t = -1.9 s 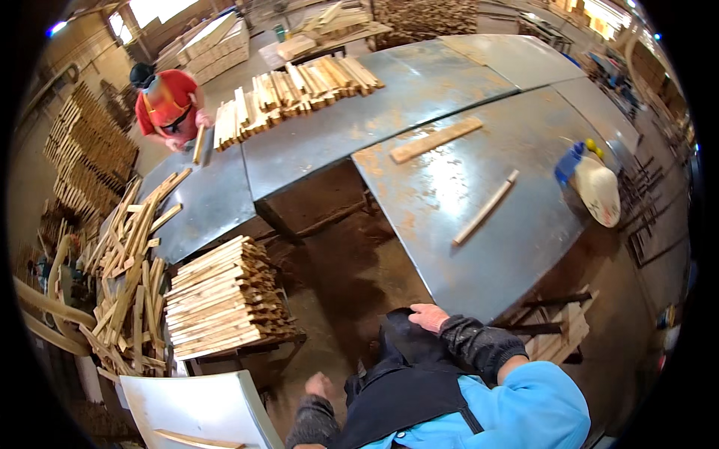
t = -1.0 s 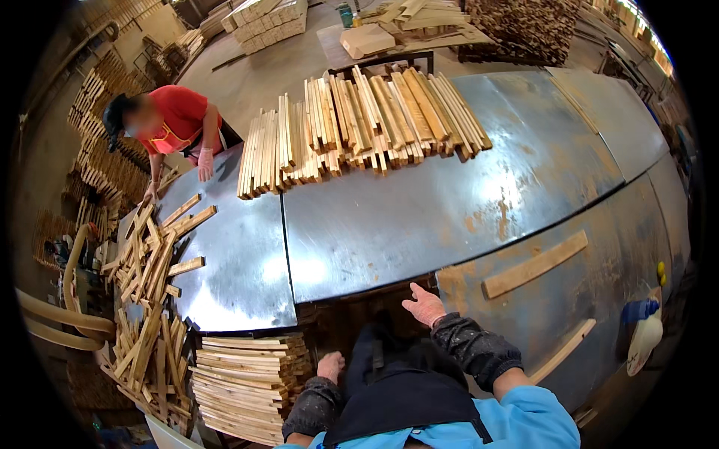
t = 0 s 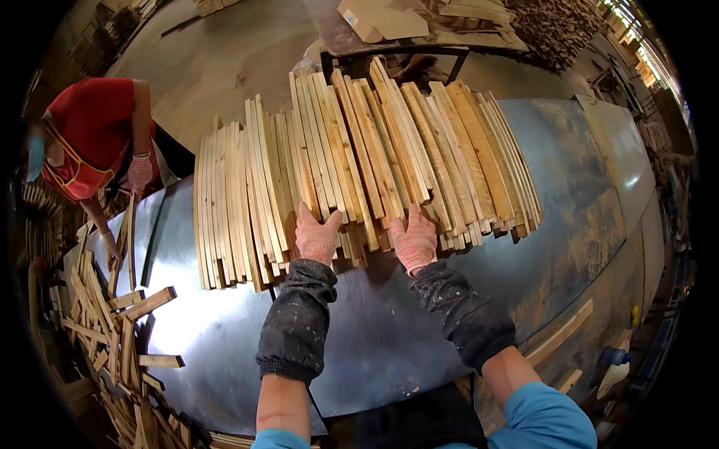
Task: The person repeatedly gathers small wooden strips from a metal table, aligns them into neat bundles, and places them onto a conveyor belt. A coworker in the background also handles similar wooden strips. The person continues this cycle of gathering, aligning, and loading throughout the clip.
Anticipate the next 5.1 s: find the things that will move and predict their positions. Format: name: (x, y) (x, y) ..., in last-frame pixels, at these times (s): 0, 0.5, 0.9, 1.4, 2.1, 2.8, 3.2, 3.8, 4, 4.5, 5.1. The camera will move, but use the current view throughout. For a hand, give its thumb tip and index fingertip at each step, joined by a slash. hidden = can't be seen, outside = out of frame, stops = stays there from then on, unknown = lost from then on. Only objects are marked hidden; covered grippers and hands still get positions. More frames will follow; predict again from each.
golden-brown wooden strip: hidden hidden hidden (394, 143) (491, 286) (405, 311) (449, 304) (545, 395) (532, 398) (562, 381) (562, 381)
thin pale wooden strip: hidden hidden hidden hidden (432, 264) (374, 309) (400, 277) (391, 208) (391, 208) (391, 208) (395, 219)
left hand: (339, 213)/(299, 204) (336, 218)/(300, 203) (336, 217)/(302, 201) (334, 217)/(299, 203) (467, 295)/(464, 285) (410, 350)/(398, 331) (435, 348)/(423, 330) (469, 392)/(460, 373) (452, 394)/(439, 377) (428, 379)/(416, 369) (414, 287)/(408, 287)
right hand: (394, 222)/(416, 205) (382, 219)/(399, 194) (406, 188)/(424, 160) (407, 214)/(422, 180) (474, 346)/(469, 321) (402, 248)/(409, 232) (428, 305)/(439, 282) (539, 395)/(547, 391) (527, 399)/(537, 398) (510, 330)/(523, 311) (438, 208)/(460, 184)

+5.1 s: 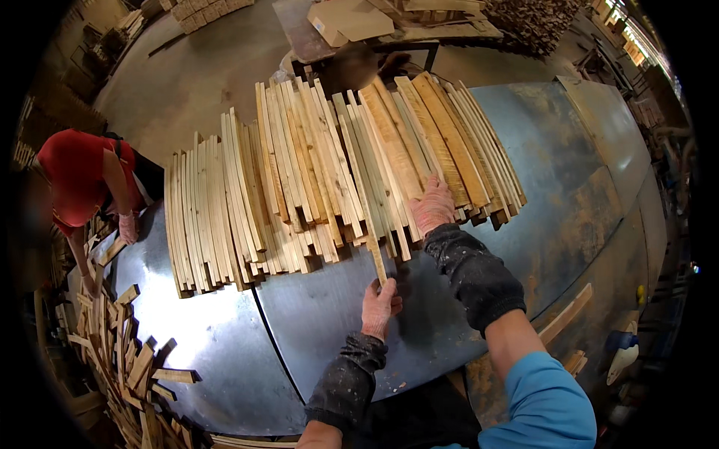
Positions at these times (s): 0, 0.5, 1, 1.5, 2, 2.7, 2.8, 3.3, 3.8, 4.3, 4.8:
bunch of wide yellowish wooden strips: (440, 144) (440, 144) (440, 131) (436, 137) (442, 177) (480, 235) (491, 253) (555, 359) (560, 378) (567, 369) (567, 369)
thin pale wooden strip: (365, 213) (357, 179) hidden hidden hidden hidden hidden hidden hidden hidden hidden
wide tan wooden strip: (393, 144) (364, 157) (358, 166) (358, 166) (358, 166) hidden hidden hidden hidden hidden hidden
light brown wooden strip: hidden hidden hidden (418, 160) (413, 196) (428, 203) (429, 217) (425, 251) (439, 266) (414, 280) (398, 218)
left hand: (392, 281)/(389, 282) (372, 242)/(383, 246) (429, 249)/(417, 238) (442, 199)/(431, 206) (411, 240)/(424, 239) (424, 277)/(411, 271) (422, 292)/(410, 283) (417, 312)/(411, 303) (422, 333)/(415, 325) (421, 350)/(409, 336) (414, 324)/(386, 293)
right hand: (413, 200)/(435, 174) (382, 221)/(390, 207) (456, 178)/(481, 157) (449, 195)/(471, 168) (450, 230)/(468, 201) (472, 301)/(495, 272) (480, 317)/(504, 288) (513, 394)/(540, 385) (516, 403)/(533, 403) (509, 396)/(522, 384) (418, 272)/(423, 252)

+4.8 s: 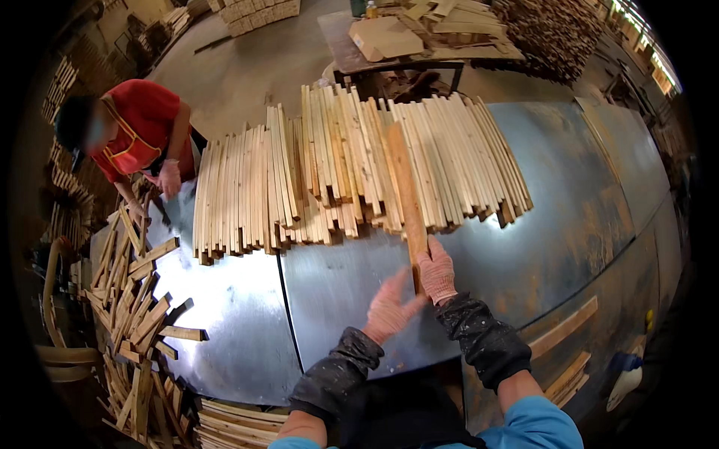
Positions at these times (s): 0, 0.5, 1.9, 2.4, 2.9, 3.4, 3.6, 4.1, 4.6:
bundle of mixed-tone wooden strips: (343, 146) (351, 153) (326, 339) outside outside outside outside outside outside
light brown wooden strip: (410, 202) (397, 152) hidden hidden hidden hidden hidden hidden hidden
left hand: (416, 297)/(394, 266) (331, 176)/(303, 174) (350, 392)/(332, 375) outside outside outside outside (269, 443)/(275, 435) outside/(292, 448)
right hand: (424, 250)/(430, 235) (397, 177)/(411, 166) (409, 338)/(407, 319) outside/(267, 438) outside/(242, 440) outside/(234, 434) outside/(226, 433) outside/(229, 446) outside

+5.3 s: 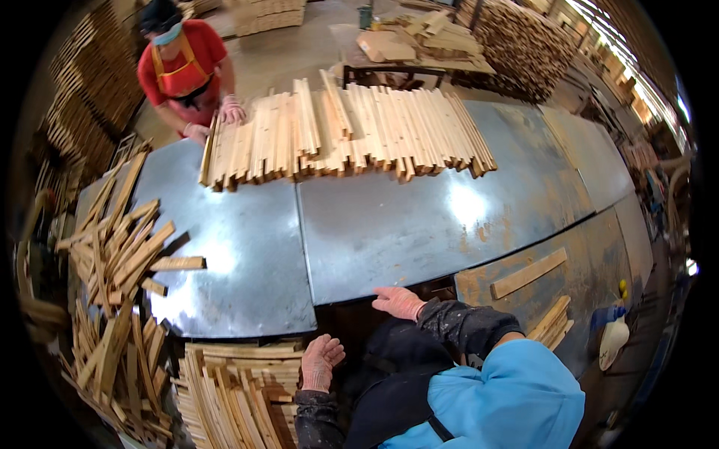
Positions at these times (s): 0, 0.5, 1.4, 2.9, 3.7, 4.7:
bundle of pale wooden strips: (416, 131) (416, 131) (425, 140) (453, 177) (461, 194) (305, 403)
left hand: (321, 337)/(328, 337) (400, 211)/(380, 210) (401, 186)/(384, 183) (422, 171)/(403, 167) (434, 185)/(414, 190) outside
right hand: (373, 304)/(375, 291) (463, 186)/(475, 179) (473, 147)/(478, 154) (498, 184)/(496, 186) (508, 212)/(498, 216) (425, 358)/(374, 328)

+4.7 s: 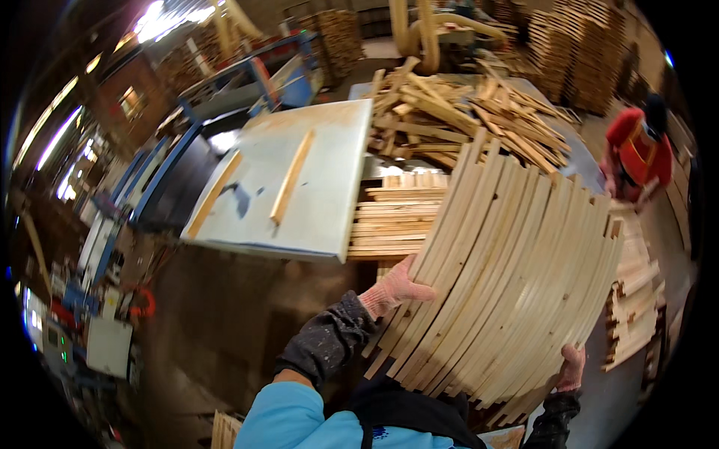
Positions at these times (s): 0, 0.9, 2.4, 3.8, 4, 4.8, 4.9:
bundle of pale wooden strips: (506, 281) (217, 271) (183, 209) (173, 203) stops
flat yellowish wooden strip: hidden hidden hidden (179, 199) (184, 200) (181, 208) (190, 220)
left hand: (438, 297)/(439, 257) (175, 315)/(173, 299) (158, 208)/(163, 208) (161, 212)/(159, 203) (159, 210)/(158, 203) (147, 217)/(154, 217) (148, 227)/(155, 226)
right hand: (572, 351)/(572, 325) (255, 262)/(261, 249) (183, 201)/(194, 199) (174, 162)/(181, 158) (166, 158)/(174, 151) (172, 183)/(184, 180) (160, 178)/(169, 175)

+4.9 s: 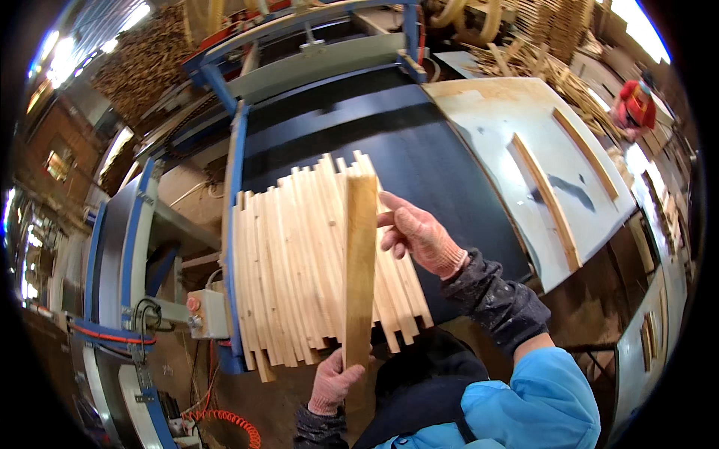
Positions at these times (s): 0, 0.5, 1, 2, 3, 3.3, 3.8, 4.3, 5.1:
flat yellowish wooden strip: (359, 286) (439, 339) (532, 300) (586, 384) hidden hidden hidden hidden hidden
left hand: (363, 366)/(364, 349) (439, 362)/(439, 351) (550, 345)/(548, 340) (609, 302)/(604, 304) (636, 254)/(629, 256) (640, 235)/(636, 237) (655, 230)/(649, 226) (664, 226)/(664, 210) (662, 219)/(662, 207)
right hand: (395, 218)/(383, 205) (525, 332)/(514, 311) (598, 339)/(605, 322) (590, 371)/(588, 370) (651, 310)/(648, 310) (657, 275)/(653, 276) (663, 247)/(662, 250) (669, 235)/(672, 238) (667, 218)/(665, 218)

